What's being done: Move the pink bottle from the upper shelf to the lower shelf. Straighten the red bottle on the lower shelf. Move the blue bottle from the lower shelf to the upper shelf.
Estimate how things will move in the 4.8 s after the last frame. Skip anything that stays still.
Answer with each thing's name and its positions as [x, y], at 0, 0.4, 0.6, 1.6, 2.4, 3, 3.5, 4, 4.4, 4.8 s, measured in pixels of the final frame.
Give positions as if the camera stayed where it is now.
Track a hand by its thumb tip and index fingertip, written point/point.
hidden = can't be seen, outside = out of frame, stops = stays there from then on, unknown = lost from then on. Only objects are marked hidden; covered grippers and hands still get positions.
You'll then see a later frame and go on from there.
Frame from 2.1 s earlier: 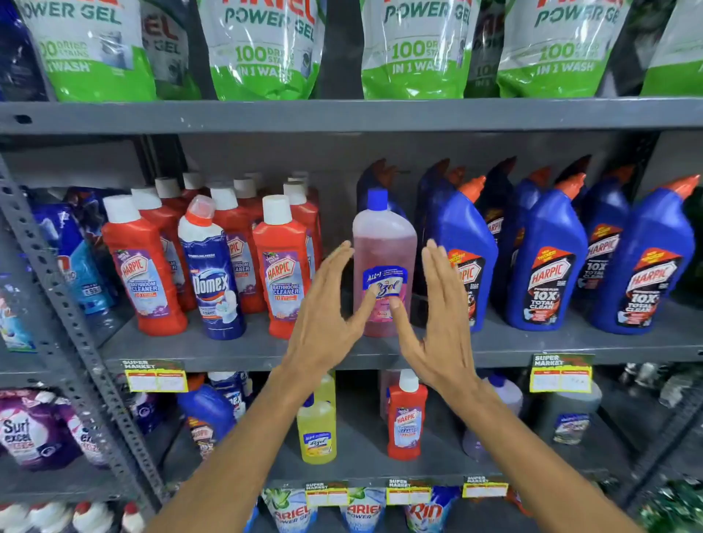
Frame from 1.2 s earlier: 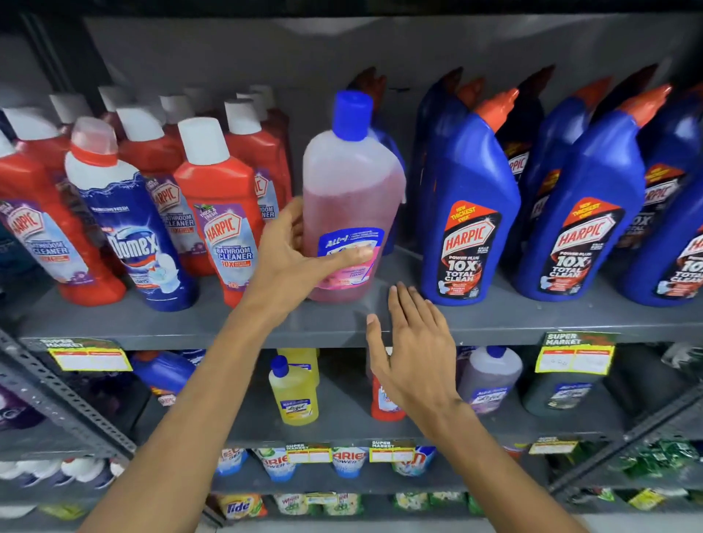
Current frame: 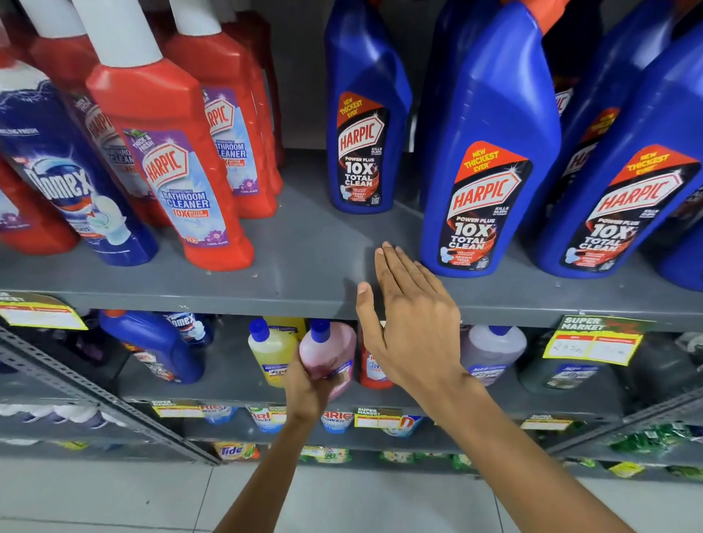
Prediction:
red Harpic bottle with white cap: [373, 366] [373, 366] [373, 366] [373, 366] [384, 349] stops
blue Harpic bottle with orange cap: [152, 345] [152, 345] [152, 345] [152, 345] [152, 345] [152, 345] [152, 345] [156, 347] [149, 345] [190, 300]
left hand: [349, 377]/[313, 345] [346, 372]/[313, 341] [346, 372]/[312, 342] [367, 446]/[346, 429] [397, 362]/[361, 334] [372, 417]/[348, 386] [191, 424]/[175, 418] [162, 373]/[160, 351] [159, 376]/[158, 354] unknown
right hand: [373, 283]/[393, 252] [373, 283]/[393, 252] [372, 283]/[393, 253] [422, 411]/[433, 371] [399, 397]/[413, 373] [382, 419]/[393, 386] [247, 433]/[256, 395] [210, 385]/[226, 358] [209, 386]/[225, 359] [288, 403]/[293, 361]

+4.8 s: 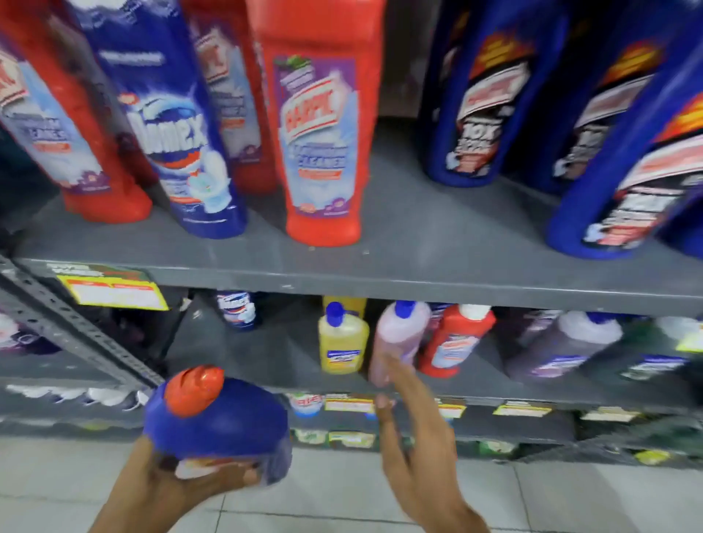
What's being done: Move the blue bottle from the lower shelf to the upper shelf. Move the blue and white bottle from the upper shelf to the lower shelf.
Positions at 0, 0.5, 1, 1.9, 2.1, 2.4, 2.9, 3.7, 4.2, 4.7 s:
blue Harpic bottle with orange cap: [281, 282] [617, 68] [542, 100] [515, 110] stops
blue and white Domex bottle: [167, 121] [167, 121] [167, 121] [167, 121] [171, 103] [80, 80] [163, 376] [207, 335] stops
right hand: [396, 396]/[401, 350] [560, 290]/[555, 256] [536, 285]/[545, 255] [242, 280]/[259, 226] [239, 272]/[258, 240] [244, 267]/[258, 236] [241, 261]/[249, 230] [239, 260]/[246, 231] [401, 402]/[409, 367] [475, 390]/[484, 367]

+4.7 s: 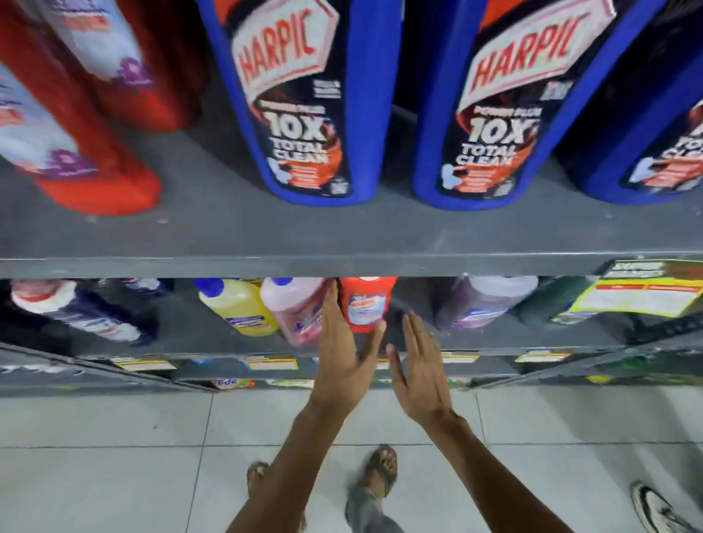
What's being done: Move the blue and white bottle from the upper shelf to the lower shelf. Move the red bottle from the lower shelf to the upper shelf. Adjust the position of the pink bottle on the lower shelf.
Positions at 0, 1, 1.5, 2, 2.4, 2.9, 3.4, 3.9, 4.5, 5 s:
pink bottle with blue cap: [295, 309] [295, 309] [295, 309] [295, 309] [295, 309] [295, 309] [295, 309] [295, 309] [297, 304] [340, 309]
red Harpic bottle with white cap: [366, 301] [112, 378] outside outside outside outside outside outside stops
left hand: [381, 324]/[343, 283] [90, 424]/[76, 348] outside outside outside outside outside outside [322, 319]/[283, 293] [345, 326]/[322, 293]
right hand: [392, 347]/[407, 320] [265, 380]/[242, 345] outside outside/[11, 211] outside/[14, 209] outside/[25, 205] outside/[19, 207] [79, 353]/[60, 318] [389, 346]/[403, 319] [391, 347]/[406, 319]

